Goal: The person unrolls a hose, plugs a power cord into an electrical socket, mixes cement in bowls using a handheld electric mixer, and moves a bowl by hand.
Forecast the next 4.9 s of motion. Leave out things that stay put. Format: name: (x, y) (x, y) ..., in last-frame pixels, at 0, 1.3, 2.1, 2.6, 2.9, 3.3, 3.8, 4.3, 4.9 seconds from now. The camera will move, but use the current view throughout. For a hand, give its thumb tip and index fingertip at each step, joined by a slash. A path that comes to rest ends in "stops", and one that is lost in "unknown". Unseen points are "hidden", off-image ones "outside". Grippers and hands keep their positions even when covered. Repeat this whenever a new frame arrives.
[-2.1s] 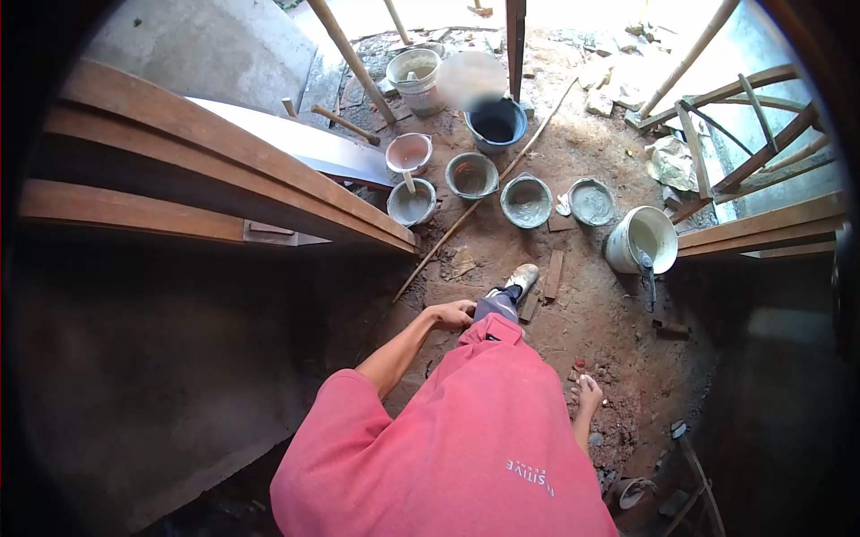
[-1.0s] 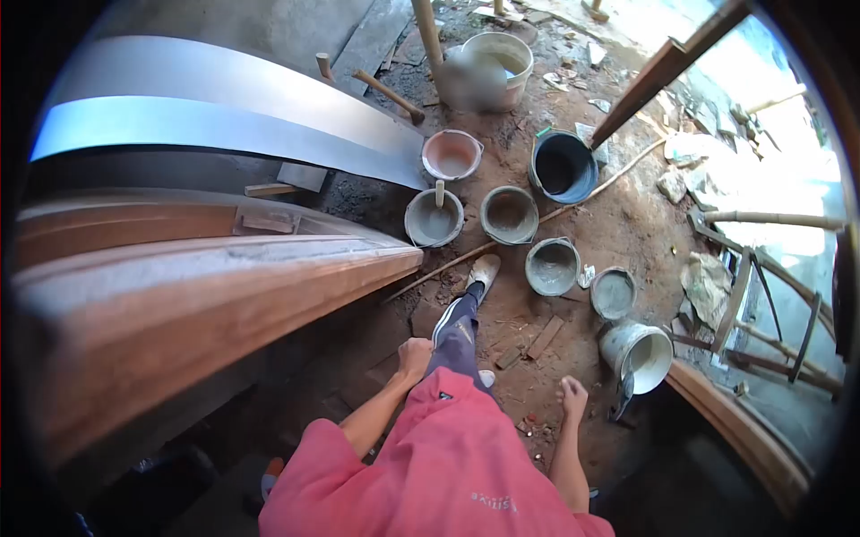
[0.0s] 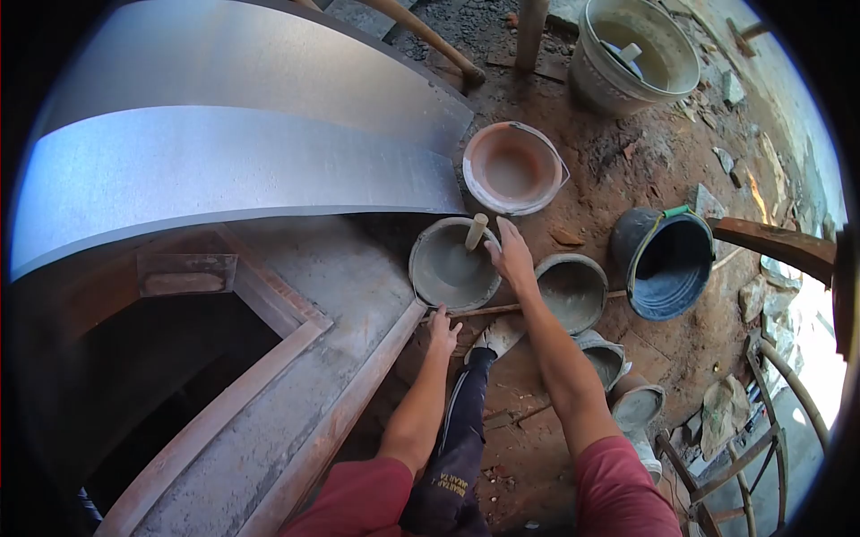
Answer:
grey cement bucket: (454, 264) (456, 275) (538, 391) (533, 429) (529, 453) (524, 478) (486, 376) (478, 285) (478, 274)
left hand: (442, 300)/(440, 302) (428, 285)/(441, 296) (559, 400)/(550, 408) unknown
right hand: (489, 240)/(500, 217) (565, 248)/(580, 237) outside/(557, 531) unknown

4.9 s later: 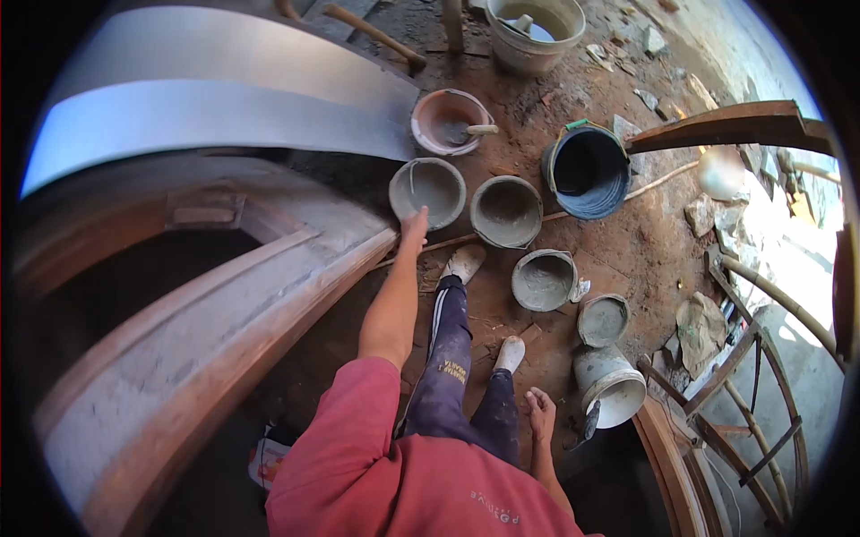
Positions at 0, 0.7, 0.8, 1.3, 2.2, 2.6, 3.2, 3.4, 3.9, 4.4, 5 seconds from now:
grey cement bucket: (427, 193) (417, 226) stops
long green and tan hose: (554, 216) (554, 216) (554, 216) (554, 216) (367, 272) (362, 308) (358, 279) (426, 276) (415, 390) (363, 375) (301, 361)
left hand: (424, 201)/(421, 211) (422, 475)/(424, 474) (433, 465)/(435, 462) (406, 444)/(411, 438) (403, 438)/(412, 438) (362, 412)/(366, 409) (276, 390)/(293, 383) (275, 375)/(295, 367) (297, 367)/(305, 361) (260, 421)/(259, 415) (263, 426)/(268, 416)
right hand: (529, 391)/(531, 386) (581, 392)/(583, 385) (561, 397)/(567, 391) (389, 348)/(393, 338) (356, 289)/(357, 272) (331, 326)/(333, 320) (399, 340)/(390, 321) (411, 371)/(389, 357) (403, 446)/(396, 432) (377, 379)/(371, 367) (282, 369)/(275, 359)

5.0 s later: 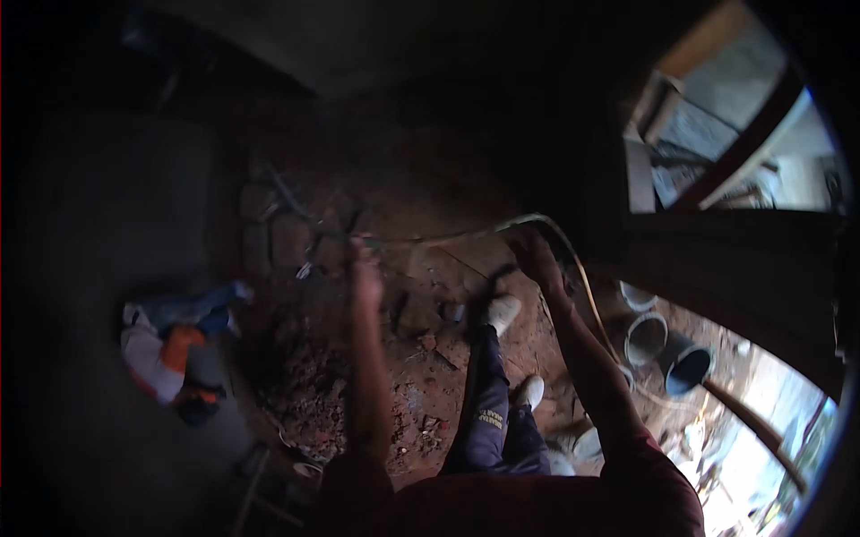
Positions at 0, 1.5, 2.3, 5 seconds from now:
long green and tan hose: (450, 236) (471, 62) (445, 67) (273, 80)
left hand: (354, 238)/(367, 235) (338, 201)/(359, 201) (328, 98)/(339, 96) (243, 69)/(247, 69)
right hand: (509, 242)/(514, 225) (629, 154)/(626, 158) (671, 60)/(672, 63) (399, 123)/(422, 122)

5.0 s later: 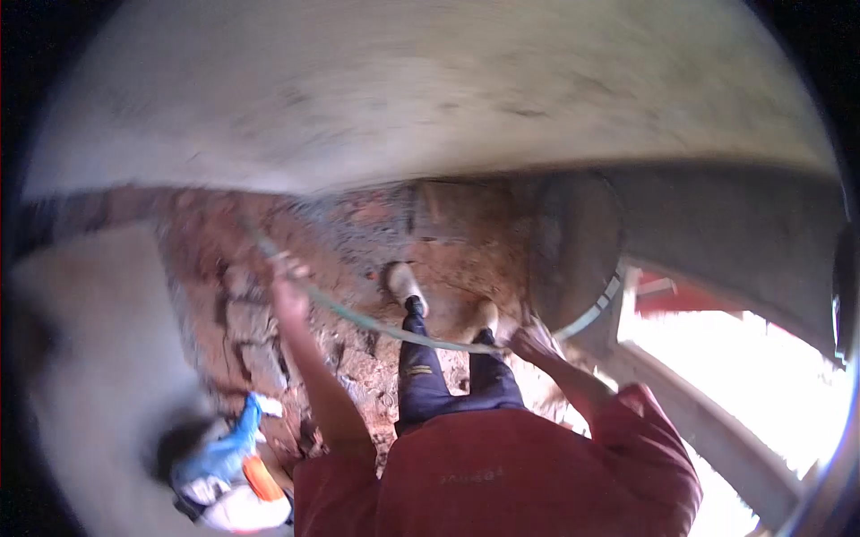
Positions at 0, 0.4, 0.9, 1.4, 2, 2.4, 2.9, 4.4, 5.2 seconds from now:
long green and tan hose: (403, 334) (397, 320) (351, 249) (448, 247) (440, 281) (386, 282) (408, 268) (541, 338) (664, 408)
left hand: (286, 261)/(284, 252) (349, 293)/(349, 286) (438, 319)/(433, 307) (325, 248)/(355, 234) (393, 260)/(409, 263) (307, 259)/(312, 259) (315, 254)/(319, 256) (364, 282)/(391, 277) (567, 334)/(543, 351)
right hand: (502, 340)/(516, 335) (406, 264)/(411, 257) (375, 267)/(385, 268) (579, 309)/(575, 319) (595, 322)/(591, 330) (591, 331)/(590, 337) (544, 279)/(547, 270) (657, 448)/(654, 439) outside

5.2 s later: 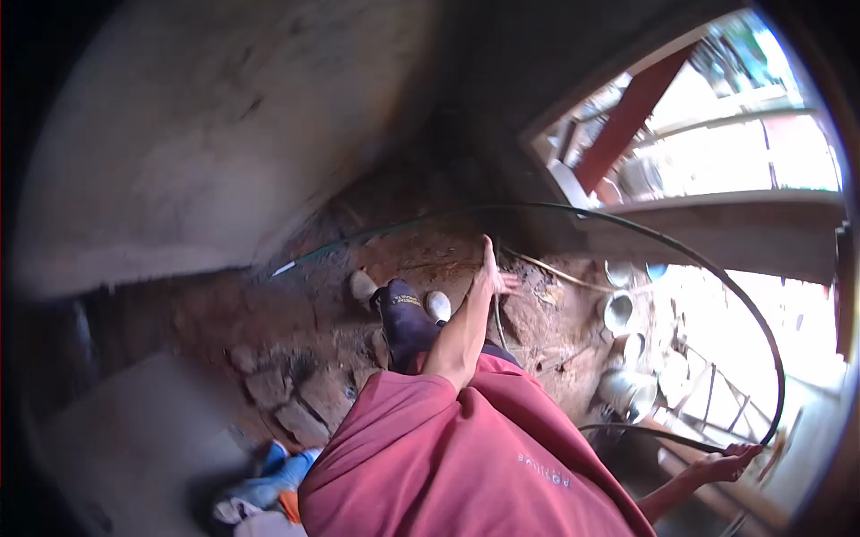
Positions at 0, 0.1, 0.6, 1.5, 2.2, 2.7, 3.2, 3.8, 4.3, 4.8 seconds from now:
long green and tan hose: (658, 236) (680, 272) (629, 476) (530, 515) outside (619, 523) (603, 536) outside (592, 515) (617, 532)
left hand: (487, 230)/(495, 267) (517, 230)/(514, 268) (553, 293)/(544, 316) (647, 467)/(643, 467) outside outside (626, 504)/(624, 511) (653, 437)/(648, 435) (648, 308)/(637, 303) (624, 305)/(608, 303)
right hand: (757, 446)/(742, 450) (751, 486)/(730, 493) outside outside outside outside outside outside outside outside

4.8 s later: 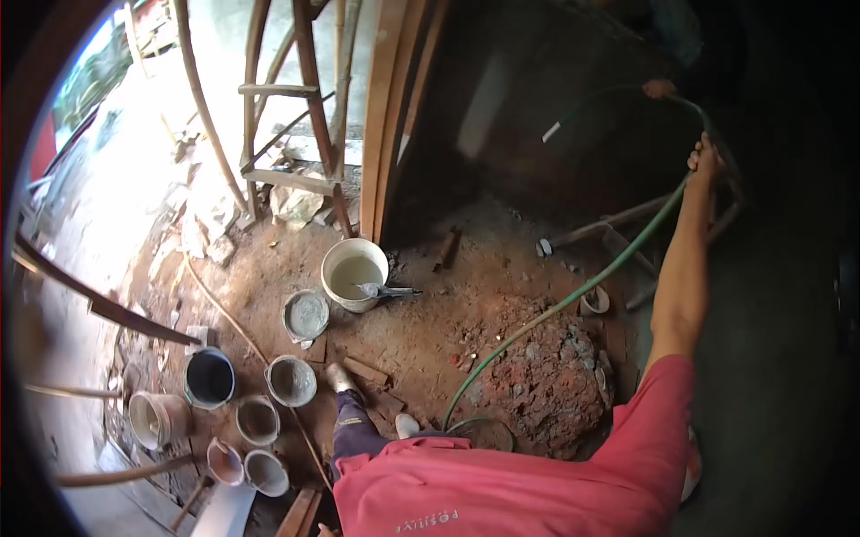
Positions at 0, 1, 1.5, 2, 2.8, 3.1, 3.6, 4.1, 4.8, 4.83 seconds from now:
long green and tan hose: (578, 293) (226, 335) stops
left hand: (318, 508)/(329, 511) (230, 337)/(229, 340) (225, 233)/(225, 237) (269, 232)/(271, 239) (271, 220)/(273, 228) (269, 227)/(270, 236) (286, 226)/(291, 232) (321, 185)/(348, 193) (290, 156)/(309, 167) (285, 158)/(301, 168)
right hand: (703, 129)/(700, 134) (356, 242)/(359, 242) (272, 162)/(275, 166) (279, 166)/(283, 159) (273, 164)/(280, 163) (276, 167)/(284, 157) (296, 204)/(299, 197) (313, 195)/(317, 191) (329, 231)/(337, 211) (335, 234)/(345, 217)

